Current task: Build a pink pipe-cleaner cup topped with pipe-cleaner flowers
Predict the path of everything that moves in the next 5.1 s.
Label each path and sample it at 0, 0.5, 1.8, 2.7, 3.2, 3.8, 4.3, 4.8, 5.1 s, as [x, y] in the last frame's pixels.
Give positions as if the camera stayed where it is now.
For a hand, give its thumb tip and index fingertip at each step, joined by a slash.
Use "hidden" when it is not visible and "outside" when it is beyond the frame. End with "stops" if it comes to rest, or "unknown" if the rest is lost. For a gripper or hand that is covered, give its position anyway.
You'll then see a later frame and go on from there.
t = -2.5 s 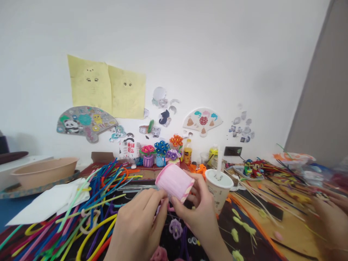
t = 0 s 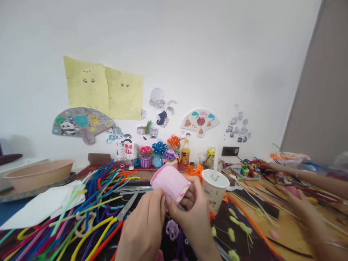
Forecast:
pink pipe-cleaner cup: [171, 184] [172, 184] [167, 185] [164, 185] [167, 190] [165, 196] [164, 215] [168, 203] [164, 195]
left hand: [163, 206]/[163, 192] [152, 197]/[153, 186] [160, 213]/[164, 201] [163, 205]/[165, 207] [121, 184]/[120, 182] [140, 191]/[143, 192] [160, 198]/[160, 181] [161, 199]/[161, 179] [159, 195]/[152, 178]
right hand: [164, 200]/[179, 184] [168, 198]/[182, 183] [164, 202]/[175, 178] [162, 201]/[170, 183] [167, 207]/[172, 185] [169, 202]/[173, 171] [170, 198]/[171, 178] [172, 202]/[169, 181] [179, 196]/[185, 185]

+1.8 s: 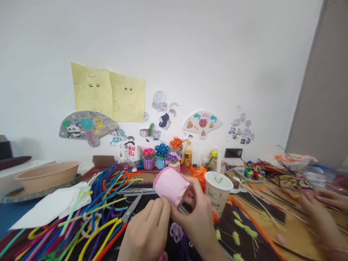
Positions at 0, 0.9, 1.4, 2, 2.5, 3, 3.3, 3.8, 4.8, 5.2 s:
pink pipe-cleaner cup: [172, 187] [169, 186] [171, 192] [170, 197] [170, 216] [173, 204] [169, 197] [166, 191] stops
left hand: [166, 214]/[169, 203] [169, 206]/[170, 208] [128, 185]/[126, 183] [146, 192]/[148, 194] [165, 200]/[165, 182] [166, 200]/[165, 181] [164, 197]/[157, 179] [166, 197]/[153, 181] [171, 200]/[151, 183] [172, 199]/[151, 184]
right hand: [169, 203]/[179, 179] [167, 202]/[174, 184] [172, 209]/[177, 186] [174, 203]/[177, 173] [175, 199]/[175, 179] [177, 204]/[173, 183] [184, 198]/[189, 187] [179, 202]/[177, 197] [181, 204]/[176, 202] [181, 202]/[178, 201]

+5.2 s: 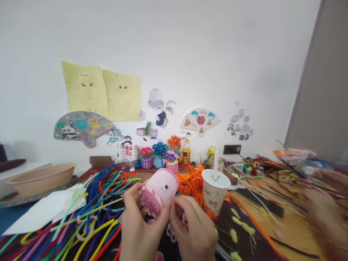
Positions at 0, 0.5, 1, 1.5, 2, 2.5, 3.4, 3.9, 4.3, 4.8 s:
pink pipe-cleaner cup: [159, 193] [160, 192] [154, 189] [156, 189] [157, 189] [157, 192] [157, 191] [153, 190] stops
left hand: [166, 200]/[144, 185] [167, 198]/[145, 185] [157, 195]/[138, 185] [161, 197]/[140, 185] [163, 199]/[145, 179] [162, 200]/[148, 181] [162, 199]/[149, 183] [157, 197]/[143, 180] stops
right hand: [175, 204]/[172, 203] [177, 202]/[172, 202] [187, 193]/[183, 197] [173, 204]/[169, 199] [173, 203]/[168, 200] [170, 200]/[164, 208] [170, 198]/[165, 207] [165, 203]/[161, 203] [166, 200]/[162, 199] [166, 200]/[162, 205]

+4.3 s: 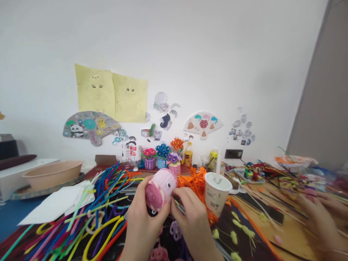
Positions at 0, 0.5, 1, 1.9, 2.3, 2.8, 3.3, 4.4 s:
pink pipe-cleaner cup: [161, 189] [161, 190] [162, 189] [159, 194] [160, 209] [165, 196] [166, 193] [164, 196]
left hand: [166, 197]/[153, 179] [165, 196]/[153, 180] [168, 197]/[154, 180] [149, 183]/[149, 175] [157, 186]/[162, 183] [166, 198]/[158, 175] [158, 189]/[159, 180] [152, 188]/[152, 196]
right hand: [173, 198]/[168, 197] [172, 199]/[167, 203] [175, 198]/[170, 202] [175, 204]/[176, 211] [175, 196]/[165, 194] [169, 204]/[170, 183] [162, 213]/[175, 180] [158, 217]/[173, 181]

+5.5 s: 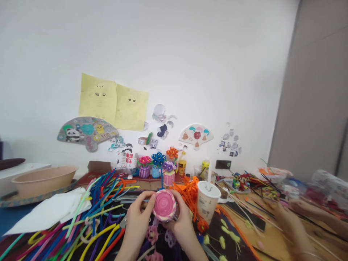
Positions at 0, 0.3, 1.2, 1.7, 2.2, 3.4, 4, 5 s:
pink pipe-cleaner cup: [165, 205] [163, 203] [166, 203] [164, 198] [164, 199] [160, 195] [155, 190] [161, 198]
left hand: [158, 196]/[157, 196] [154, 194]/[155, 190] [152, 207]/[157, 184] [162, 208]/[156, 183] [163, 208]/[156, 184] [155, 206]/[151, 184] [157, 200]/[145, 180] [154, 208]/[153, 184]
right hand: [160, 223]/[167, 193] [157, 225]/[164, 194] [163, 214]/[167, 191] [171, 206]/[168, 189] [169, 210]/[171, 189] [169, 202]/[172, 205] [169, 203]/[171, 222] [169, 207]/[168, 192]

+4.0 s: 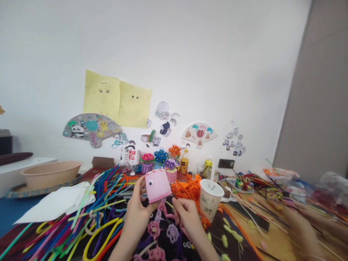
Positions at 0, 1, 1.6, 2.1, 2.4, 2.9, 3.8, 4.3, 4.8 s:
pink pipe-cleaner cup: [158, 186] [164, 194] [168, 195] [167, 194] [162, 191] [164, 196] [166, 196] [174, 201] [175, 200]
left hand: [160, 196]/[148, 176] [156, 204]/[156, 180] [158, 202]/[161, 180] [157, 202]/[160, 179] [152, 201]/[156, 177] [152, 206]/[162, 180] [152, 206]/[162, 181] [162, 198]/[166, 187] [163, 202]/[167, 198]
right hand: [171, 199]/[173, 218] [172, 203]/[170, 188] [189, 191]/[185, 176] [177, 210]/[180, 178] [183, 194]/[181, 186] unknown

